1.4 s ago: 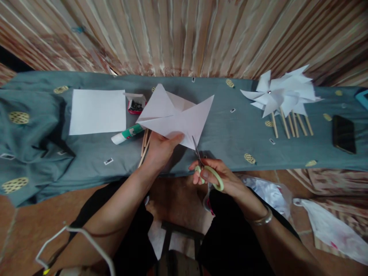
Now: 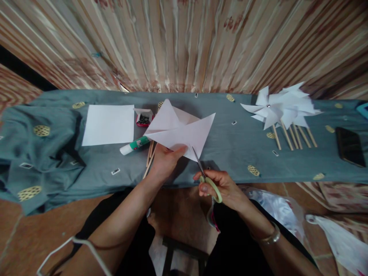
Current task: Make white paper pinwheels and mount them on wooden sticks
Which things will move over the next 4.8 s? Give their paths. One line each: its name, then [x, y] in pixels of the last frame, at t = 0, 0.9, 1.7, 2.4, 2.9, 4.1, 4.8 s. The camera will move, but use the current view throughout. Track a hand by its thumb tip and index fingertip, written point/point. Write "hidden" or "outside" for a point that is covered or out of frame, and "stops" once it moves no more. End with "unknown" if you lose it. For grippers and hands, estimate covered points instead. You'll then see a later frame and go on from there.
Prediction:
white paper square with diagonal slits: [180, 130] [186, 133] [187, 134] [188, 138] [190, 140] [185, 139] [193, 149]
green-handled scissors: [204, 177] [205, 175] [204, 174] [205, 173] [205, 173] [247, 165] [240, 147]
left hand: [189, 146]/[181, 134] [193, 151]/[186, 142] [194, 153]/[188, 144] [196, 157]/[190, 148] [198, 160]/[193, 156] [197, 151]/[189, 139] [205, 162]/[207, 169]
right hand: [197, 188]/[195, 182] [196, 185]/[195, 180] [195, 184]/[194, 178] [195, 181]/[194, 178] [195, 181]/[195, 179] [236, 172]/[235, 165] [241, 154]/[248, 145]

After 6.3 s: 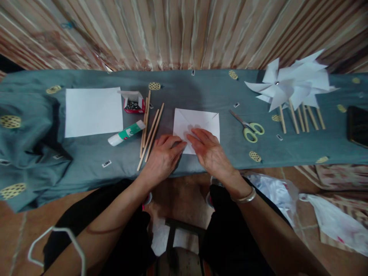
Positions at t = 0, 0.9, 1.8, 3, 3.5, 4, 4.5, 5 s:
left hand: [183, 151]/[188, 145] [173, 157]/[178, 153] [184, 156]/[191, 146] [182, 132]/[189, 126] [181, 128]/[187, 124] [180, 124]/[184, 120] [178, 122]/[178, 116] [178, 121]/[180, 112]
right hand: [195, 146]/[185, 137] [195, 146]/[186, 136] [207, 130]/[200, 121] [194, 136]/[189, 127] stops

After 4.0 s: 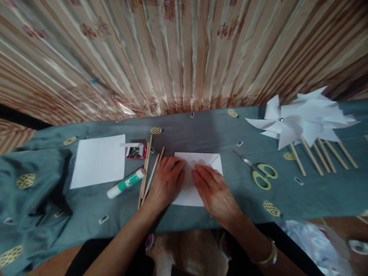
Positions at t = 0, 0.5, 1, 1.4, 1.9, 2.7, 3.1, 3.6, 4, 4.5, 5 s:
left hand: [182, 170]/[186, 164] [180, 168]/[181, 160] [180, 167]/[182, 157] [186, 179]/[190, 168] [186, 177]/[189, 167] [199, 193]/[204, 182] stops
right hand: [198, 184]/[192, 173] [197, 184]/[192, 173] [197, 184]/[192, 173] [198, 184]/[191, 173] [202, 181]/[195, 169] [212, 163]/[217, 146] [209, 164]/[215, 146] [220, 155]/[216, 145] [230, 161]/[221, 152] [219, 198]/[207, 191] [228, 210]/[215, 202]

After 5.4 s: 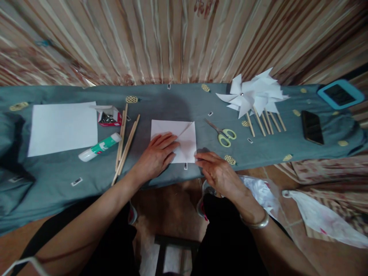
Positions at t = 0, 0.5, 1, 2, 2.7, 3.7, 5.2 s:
green and white glue stick: [100, 147] [100, 147] [100, 147] [106, 147] [137, 151] [185, 133] [178, 140]
white glue stick cap: [86, 156] [86, 156] [86, 156] hidden [133, 169] hidden [94, 156]
left hand: [174, 154]/[179, 146] [173, 153]/[179, 141] [173, 161]/[176, 140] [100, 155]/[104, 146] [138, 159]/[151, 146] [114, 150]/[121, 140] [173, 164]/[173, 147]
right hand: [203, 166]/[195, 167] [212, 153]/[201, 149] [195, 149]/[184, 144] [156, 145]/[146, 141] [133, 138]/[141, 143] [191, 124]/[193, 126] [187, 132]/[191, 135]

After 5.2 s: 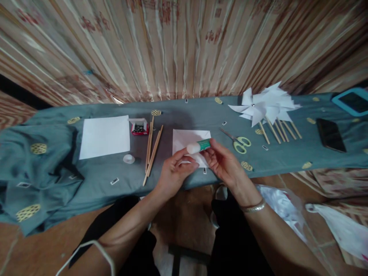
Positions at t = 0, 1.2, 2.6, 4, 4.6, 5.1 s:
right hand: [211, 139]/[213, 141] [197, 143]/[200, 133] [193, 147]/[195, 144] stops

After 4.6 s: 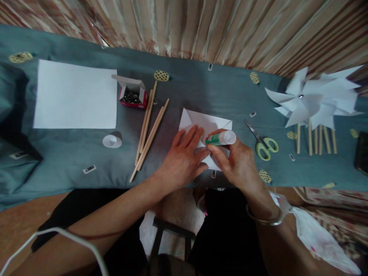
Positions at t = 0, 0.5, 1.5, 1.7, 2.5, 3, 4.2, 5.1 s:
green and white glue stick: [219, 139] [220, 137] [217, 136] [216, 136] [214, 139] [253, 130] [190, 151] [162, 155]
white glue stick cap: [112, 141] [112, 141] [112, 141] [112, 141] [112, 141] [112, 141] [111, 141] [132, 155]
left hand: [206, 165]/[211, 148] [206, 165]/[211, 148] [206, 165]/[211, 147] [206, 165]/[210, 148] [205, 166]/[208, 149] [205, 165]/[211, 148] [118, 148]/[119, 137] [134, 160]/[142, 143]
right hand: [209, 146]/[210, 139] [210, 145]/[211, 138] [208, 143]/[208, 134] [207, 143]/[207, 135] [206, 146]/[206, 139] [236, 136]/[235, 132] [194, 156]/[196, 146] [162, 164]/[169, 148]

